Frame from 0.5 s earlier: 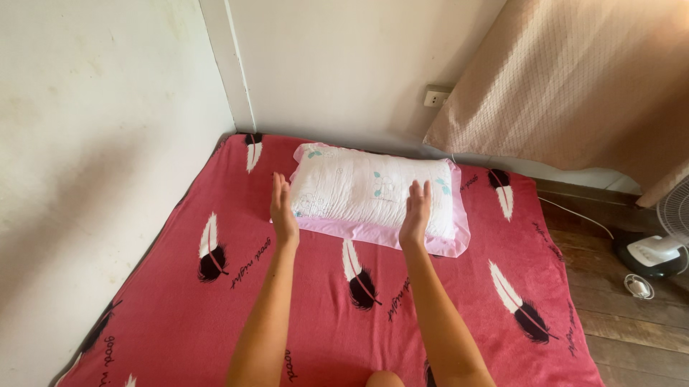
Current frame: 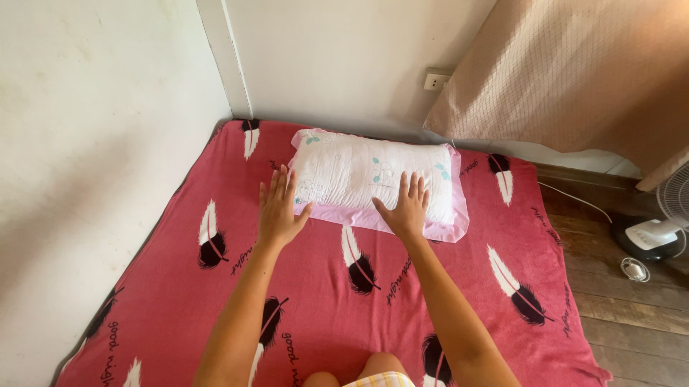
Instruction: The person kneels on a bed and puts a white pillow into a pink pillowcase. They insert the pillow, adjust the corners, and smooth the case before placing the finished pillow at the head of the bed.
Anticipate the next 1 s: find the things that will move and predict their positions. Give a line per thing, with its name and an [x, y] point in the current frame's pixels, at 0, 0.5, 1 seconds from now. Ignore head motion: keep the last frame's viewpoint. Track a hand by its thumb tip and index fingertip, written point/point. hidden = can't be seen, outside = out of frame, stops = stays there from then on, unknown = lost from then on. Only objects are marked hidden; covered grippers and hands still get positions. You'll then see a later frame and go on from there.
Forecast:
left hand: [311, 203]/[292, 170] [298, 218]/[281, 190] [356, 318]/[385, 314]
right hand: [374, 201]/[407, 173] [377, 217]/[405, 187] [408, 372]/[415, 341]

